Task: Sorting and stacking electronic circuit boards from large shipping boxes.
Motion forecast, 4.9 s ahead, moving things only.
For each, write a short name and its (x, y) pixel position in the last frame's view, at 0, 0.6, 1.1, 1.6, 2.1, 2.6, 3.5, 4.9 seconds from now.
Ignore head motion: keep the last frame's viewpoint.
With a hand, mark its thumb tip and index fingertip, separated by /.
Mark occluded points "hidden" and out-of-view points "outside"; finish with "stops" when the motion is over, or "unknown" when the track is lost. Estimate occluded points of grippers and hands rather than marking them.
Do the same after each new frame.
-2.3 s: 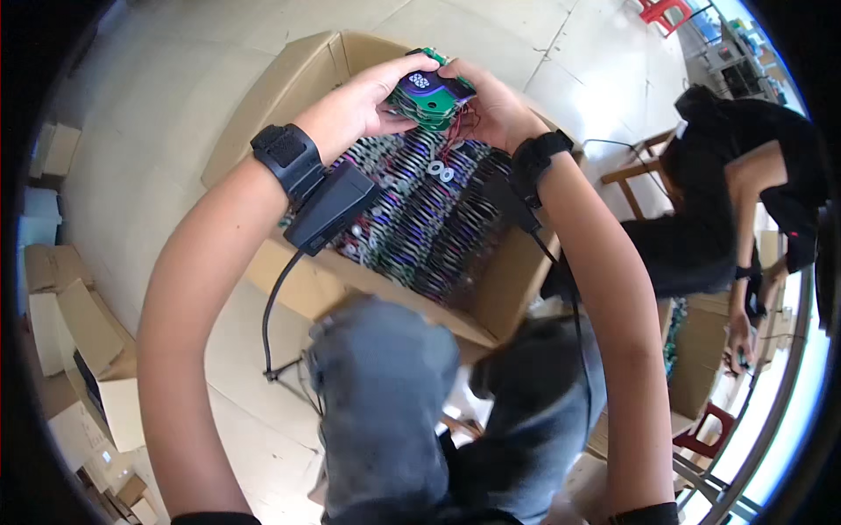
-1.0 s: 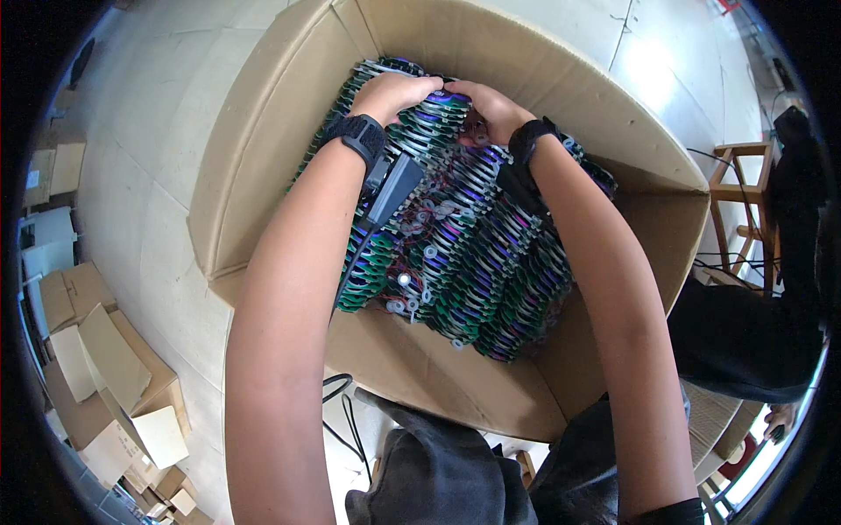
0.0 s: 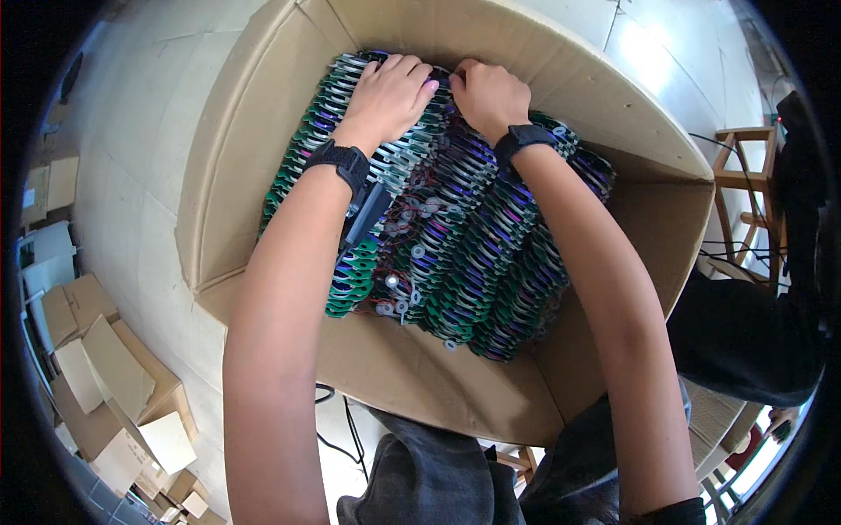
stack of green circuit boards: (431, 94) (434, 98) (417, 85) hidden hidden hidden hidden hidden
left hand: (431, 85)/(427, 71) (428, 87)/(422, 69) (368, 94)/(365, 61) outside/(311, 506) outside (511, 524)/outside (503, 524)/outside outside
right hand: (454, 79)/(465, 79) (457, 121)/(454, 80) (565, 139)/(535, 70) outside outside outside (687, 377)/(690, 372) (690, 308)/(693, 303)

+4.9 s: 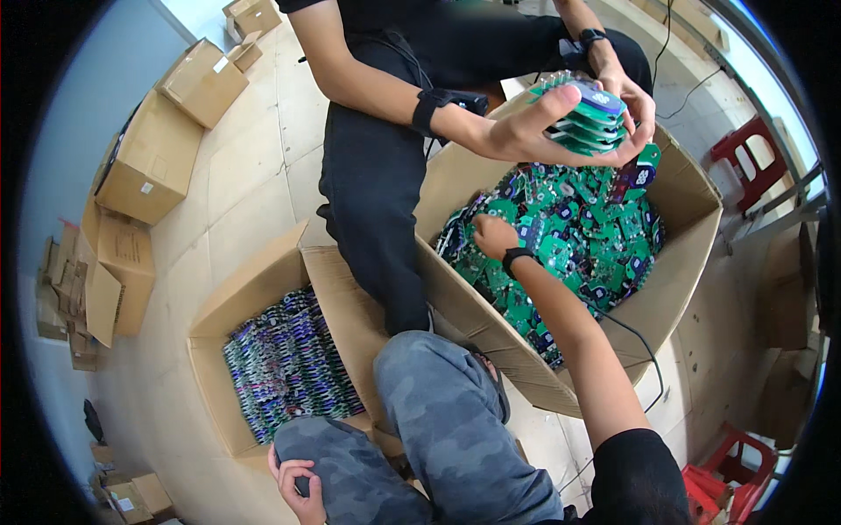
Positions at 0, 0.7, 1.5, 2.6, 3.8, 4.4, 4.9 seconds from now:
green circuit board with black display: hidden hidden (462, 214) (412, 521) (411, 514) (397, 513) (358, 499)
left hand: (319, 474)/(313, 479) (284, 478)/(279, 479) (285, 474)/(280, 476) outside/(439, 517) outside/(430, 496) outside/(421, 497) (362, 507)/(375, 459)
right hand: (477, 236)/(480, 228) (459, 237)/(471, 239) (466, 235)/(465, 230) (446, 524)/(443, 508) (467, 518)/(469, 511) (467, 512)/(468, 507) unknown

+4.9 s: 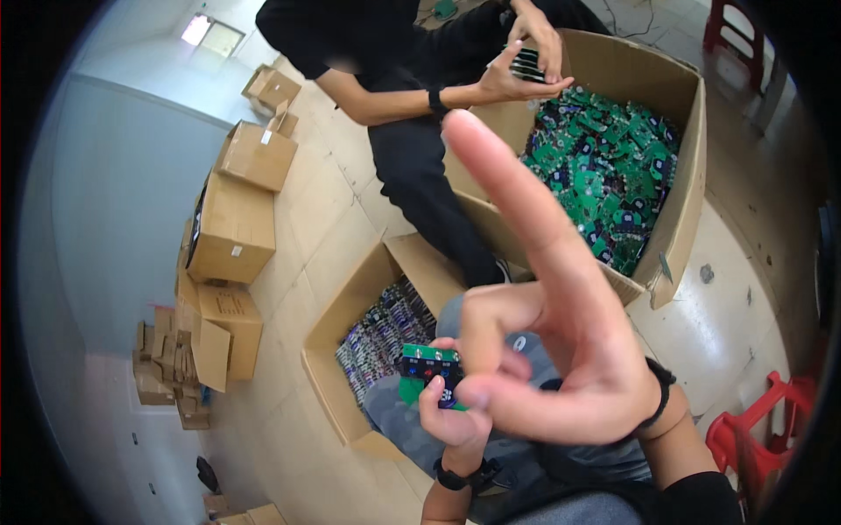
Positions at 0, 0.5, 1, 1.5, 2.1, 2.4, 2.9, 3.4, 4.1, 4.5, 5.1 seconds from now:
green circuit board with black display: (431, 375) (470, 349) (485, 325) (484, 317) (484, 329) (486, 334) (485, 354) (441, 378) (429, 374) (415, 389) (391, 401)
green circuit board with black display: hidden hidden hidden hidden (643, 168) (646, 187) (564, 261) (472, 348) (466, 376) (439, 379) (413, 390)
green circuit board with black display: hidden hidden hidden hidden hidden hidden (492, 302) (558, 425) (524, 415) (516, 418) (518, 404)
left hand: (432, 377)/(444, 341) (463, 351)/(477, 318) (470, 330)/(487, 297) (476, 322)/(492, 293) (478, 334)/(495, 298) (484, 333)/(496, 295) (460, 336)/(496, 316) (457, 368)/(452, 344) (429, 405)/(454, 336) (434, 378)/(436, 343) (414, 402)/(412, 356)
right hand: (471, 389)/(472, 141) (696, 307)/(682, 284) (629, 178)/(634, 161) (635, 179)/(635, 180) (627, 148)/(628, 152) (635, 165)/(637, 168) (547, 215)/(530, 211) (561, 406)/(566, 398) (492, 377)/(496, 378) (490, 369)/(497, 355) (522, 397)/(516, 381)

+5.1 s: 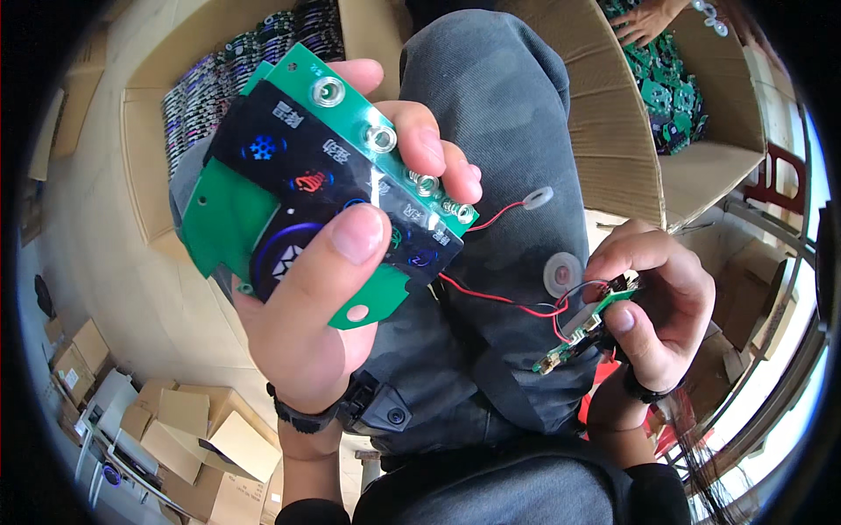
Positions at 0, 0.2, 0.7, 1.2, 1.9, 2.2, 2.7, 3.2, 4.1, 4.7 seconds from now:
green circuit board with black display: (223, 226) (229, 212) (382, 199) (469, 244) (470, 246) (503, 240) (487, 231) (484, 226) (454, 203) (461, 230)
green circuit board with black display: (339, 190) (358, 192) (426, 243) (495, 259) (496, 261) (526, 253) (507, 248) (501, 242) (479, 228) (489, 252)
green circuit board with black display: (589, 325) (594, 319) (592, 301) (578, 299) (561, 304) (604, 325) (561, 301) (576, 276) (619, 290) (602, 291)
left hand: (348, 258)/(381, 52) (375, 251)/(398, 40) (521, 312)/(493, 136) (502, 277)/(547, 201) (494, 276)/(547, 203) (515, 278)/(574, 203) (504, 270)/(563, 197) (511, 262)/(560, 195) (521, 253)/(538, 163) (526, 274)/(566, 179)
right hand: (606, 315)/(595, 270) (603, 296)/(607, 250) (584, 315)/(626, 294) (569, 324)/(596, 268) (566, 313)/(571, 273) (584, 312)/(587, 299) (593, 283)/(620, 289) (585, 244)/(660, 190) (570, 267)/(602, 244) (538, 300)/(569, 183)

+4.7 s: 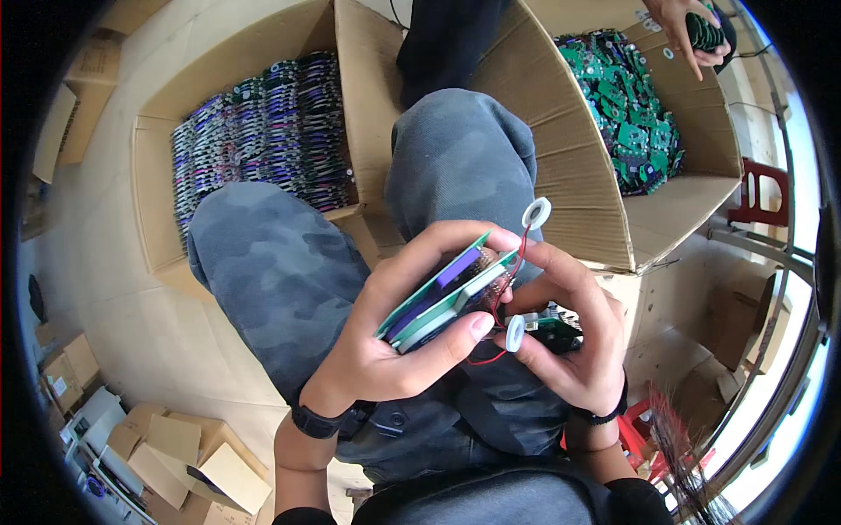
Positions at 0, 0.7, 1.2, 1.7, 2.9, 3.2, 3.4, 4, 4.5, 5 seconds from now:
green circuit board with black display: (434, 287) (435, 295) (408, 291) (412, 267) (251, 244) (320, 227) (357, 210) hidden hidden (323, 208)
green circuit board with black display: (455, 303) (456, 309) (436, 307) (433, 279) (293, 256) (363, 257) (387, 254) (340, 219) (349, 219) (358, 218)
green circuit board with black display: (552, 329) (532, 339) (512, 350) (518, 339) (515, 355) (448, 328) (449, 309) (352, 232) (314, 231) (387, 254)
left hand: (484, 319)/(513, 246) (473, 329)/(498, 255) (442, 314)/(478, 247) (453, 290)/(466, 225) (306, 254)/(285, 171) (352, 241)/(405, 197) (368, 209)/(426, 198) (287, 192)/(383, 176) (287, 210)/(312, 153) (364, 227)/(353, 170)
right hand: (501, 339)/(521, 245) (500, 363)/(522, 226) (498, 340)/(499, 242) (508, 324)/(499, 222) (523, 311)/(521, 247) (464, 285)/(461, 220) (506, 268)/(505, 199) (371, 314)/(337, 331) (408, 305)/(411, 254) (374, 308)/(413, 192)

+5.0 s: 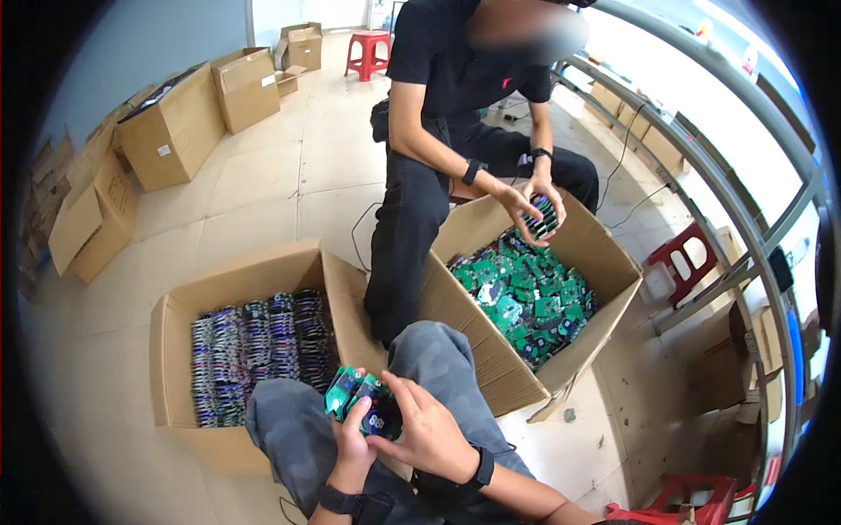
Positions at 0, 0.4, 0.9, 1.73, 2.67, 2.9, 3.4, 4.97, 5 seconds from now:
green circuit board with black display: (342, 391) (337, 389) (340, 379) (359, 385) (376, 431) (389, 444) (377, 403) (387, 400) (387, 400)
green circuit board with black display: (361, 396) (353, 395) (351, 386) (377, 377) (389, 445) (397, 445) (382, 404) (395, 400) (395, 400)
green circuit board with black display: (380, 411) (377, 401) (366, 399) (381, 415) (402, 457) (411, 450) (392, 406) (405, 400) (405, 400)
left hand: (366, 400)/(356, 371) (356, 400)/(352, 366) (335, 395)/(358, 365) (348, 380)/(390, 369) (389, 434)/(403, 412) (372, 420)/(406, 406) (356, 374)/(398, 368) (402, 412)/(405, 387) (403, 412)/(406, 387)
right hand: (376, 436)/(389, 375) (373, 426)/(389, 370) (365, 427)/(376, 376) (407, 395)/(403, 384) (414, 480)/(389, 435) (415, 469)/(396, 427) (397, 427)/(376, 374) (401, 432)/(385, 365) (402, 433)/(385, 365)

